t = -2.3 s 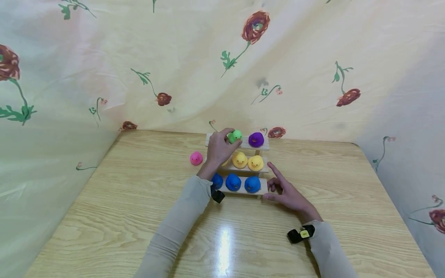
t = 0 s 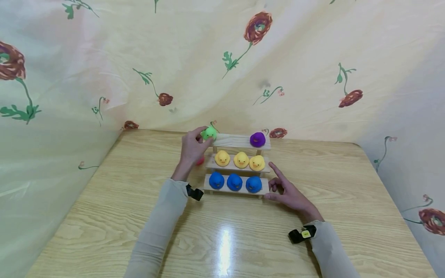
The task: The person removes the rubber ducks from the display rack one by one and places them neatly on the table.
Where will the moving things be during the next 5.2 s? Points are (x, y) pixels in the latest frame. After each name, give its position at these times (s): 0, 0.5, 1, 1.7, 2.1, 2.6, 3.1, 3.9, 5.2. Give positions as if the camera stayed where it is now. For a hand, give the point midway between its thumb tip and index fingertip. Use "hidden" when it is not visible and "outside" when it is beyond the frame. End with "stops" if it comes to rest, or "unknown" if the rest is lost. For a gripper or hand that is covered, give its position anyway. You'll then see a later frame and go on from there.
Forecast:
green rubber duck: (209, 134) (200, 135) (192, 139) (187, 145) (185, 149) (185, 152) (184, 155) stops
left hand: (218, 133) (209, 134) (201, 138) (195, 144) (193, 148) (193, 151) (192, 154) (191, 156) (193, 150)

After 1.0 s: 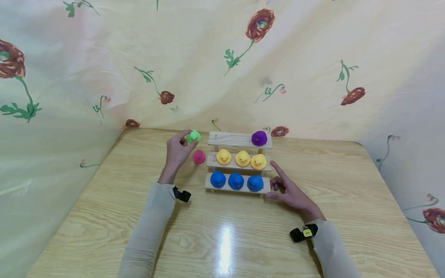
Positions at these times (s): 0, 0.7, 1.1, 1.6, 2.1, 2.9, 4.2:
green rubber duck: (193, 137) (188, 143) (187, 147) (187, 151) (186, 154) stops
left hand: (203, 136) (197, 142) (195, 146) (195, 149) (194, 152) (193, 155) (194, 149)

